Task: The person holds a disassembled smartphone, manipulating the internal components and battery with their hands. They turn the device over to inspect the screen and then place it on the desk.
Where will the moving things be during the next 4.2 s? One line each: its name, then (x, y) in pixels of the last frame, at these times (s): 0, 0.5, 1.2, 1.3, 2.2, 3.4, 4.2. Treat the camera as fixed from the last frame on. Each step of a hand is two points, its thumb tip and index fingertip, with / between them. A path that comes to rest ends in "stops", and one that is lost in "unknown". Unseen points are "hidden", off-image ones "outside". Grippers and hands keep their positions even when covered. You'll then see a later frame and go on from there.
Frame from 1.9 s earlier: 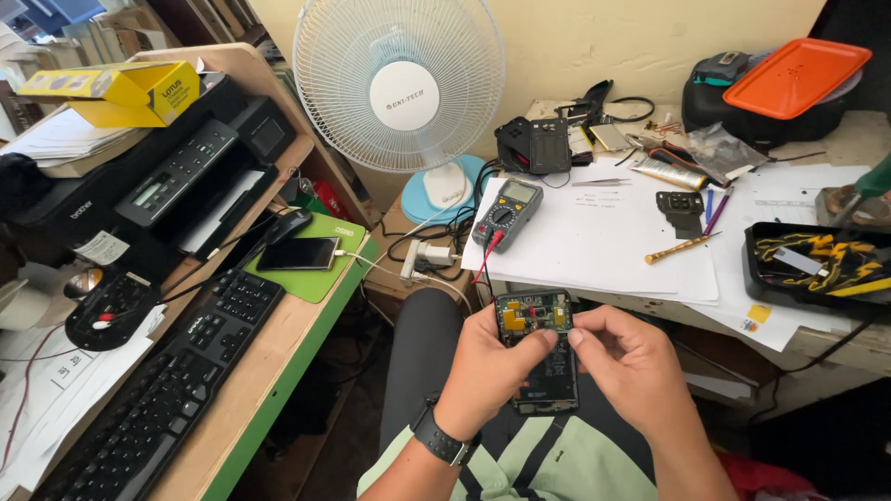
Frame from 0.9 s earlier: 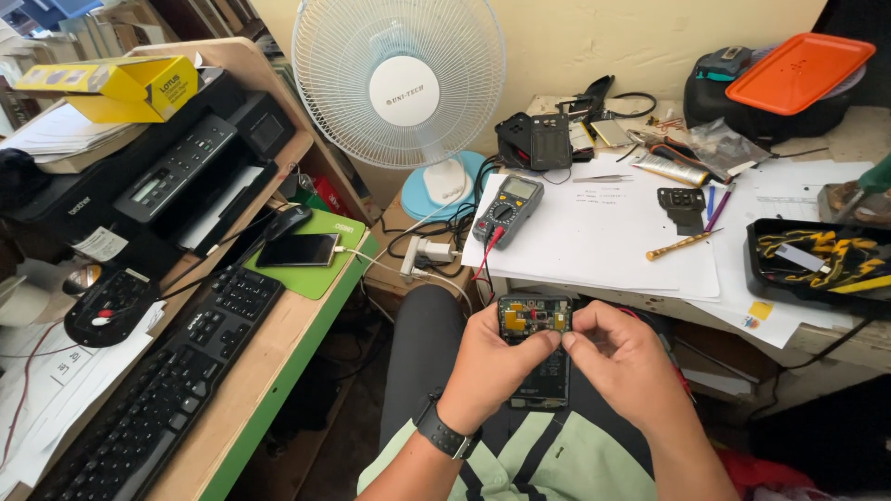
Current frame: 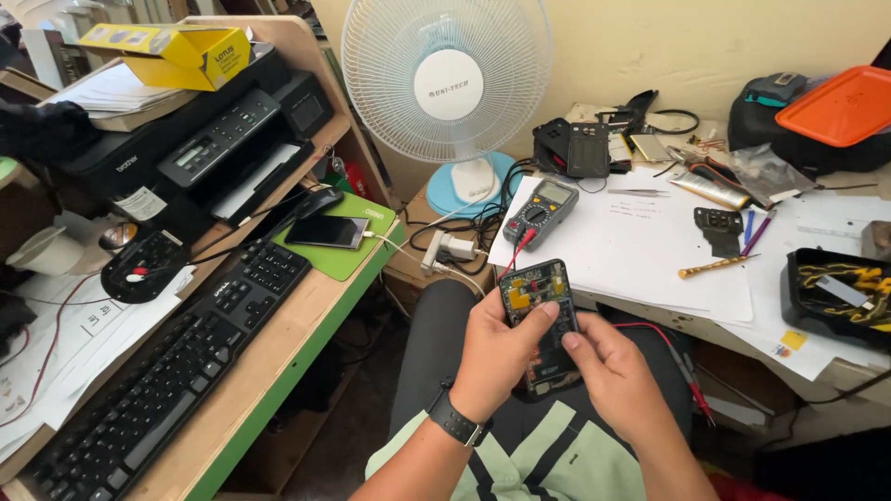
disassembled black smartphone: (544, 327) (540, 323) (526, 320) (524, 317) (528, 316) (511, 362) (516, 367)
left hand: (551, 306)/(540, 314) (550, 317)/(569, 286) (538, 309)/(553, 279) (533, 306)/(543, 274) (503, 291)/(539, 301) (444, 328)/(519, 333) (460, 336)/(526, 333)
right hand: (569, 335)/(553, 327) (563, 338)/(574, 304) (554, 348)/(558, 306) (568, 337)/(572, 309) (547, 356)/(545, 323) (549, 387)/(541, 364) (553, 394)/(549, 373)

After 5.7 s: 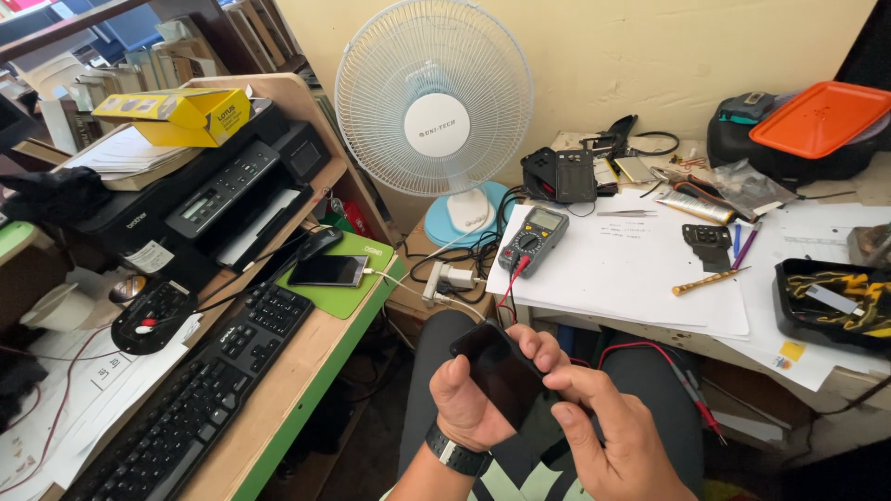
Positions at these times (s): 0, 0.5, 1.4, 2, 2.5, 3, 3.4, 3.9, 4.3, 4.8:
left hand: (464, 363)/(526, 353) (460, 363)/(524, 355) (461, 366)/(517, 360) (462, 365)/(511, 369) stops

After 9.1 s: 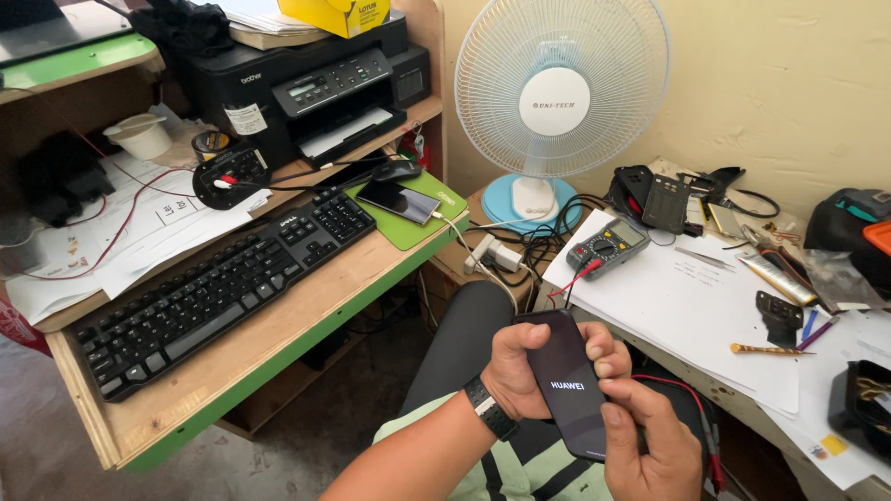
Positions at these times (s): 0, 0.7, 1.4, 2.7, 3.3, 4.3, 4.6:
disassembled black smartphone: (567, 384) (567, 383) (568, 383) (567, 383) (566, 383) (576, 379) (609, 363)
left hand: (547, 332)/(588, 355) (545, 333)/(586, 355) (545, 333)/(587, 354) (547, 334)/(587, 354) (547, 335)/(586, 355) (548, 334)/(601, 350) (581, 307)/(614, 308)
right hand: (613, 405)/(609, 385) (613, 406)/(609, 385) (613, 405)/(609, 386) (612, 405)/(610, 386) (613, 405)/(609, 385) (622, 400)/(639, 368) (659, 384)/(661, 361)

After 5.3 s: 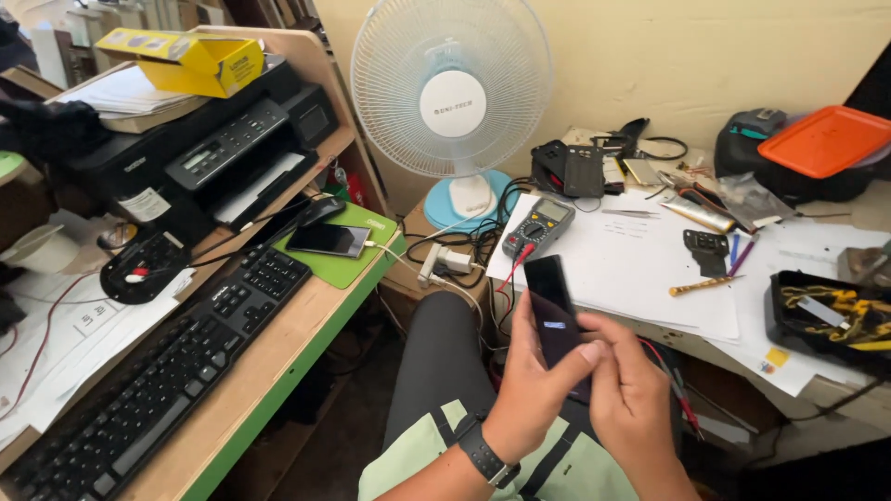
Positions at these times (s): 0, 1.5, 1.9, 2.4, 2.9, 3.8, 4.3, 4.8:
disassembled black smartphone: (557, 328) (566, 365) (569, 367) (570, 368) (590, 340) (567, 376) (578, 388) (579, 374)
left hand: (593, 345)/(549, 284) (564, 352)/(604, 355) (570, 357)/(605, 354) (572, 358)/(609, 352) (605, 381)/(585, 312) (536, 332)/(604, 346) (546, 336)/(612, 349) (541, 334)/(603, 343)
right hand: (604, 349)/(583, 319) (596, 351)/(604, 342) (592, 352)/(592, 343) (591, 352)/(591, 345) (607, 355)/(622, 334) (613, 336)/(607, 332) (641, 334)/(637, 326) (629, 333)/(630, 317)

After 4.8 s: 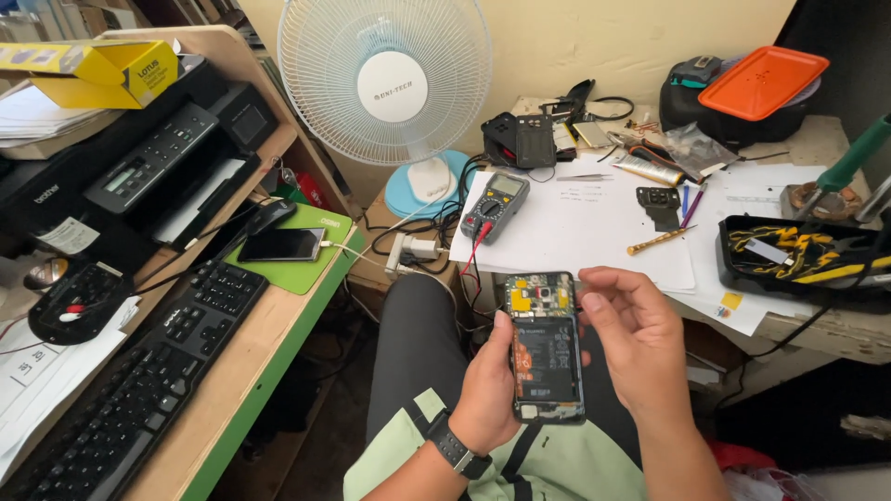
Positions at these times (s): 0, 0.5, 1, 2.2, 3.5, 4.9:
left hand: (504, 311)/(566, 311) (540, 334)/(541, 307) (543, 335)/(542, 309) (544, 335)/(543, 305) (542, 333)/(540, 311) (534, 330)/(537, 307)
right hand: (588, 299)/(587, 283) (576, 304)/(565, 291) (570, 308)/(561, 293) (560, 314)/(563, 285) (569, 316)/(565, 279) (552, 318)/(568, 265)

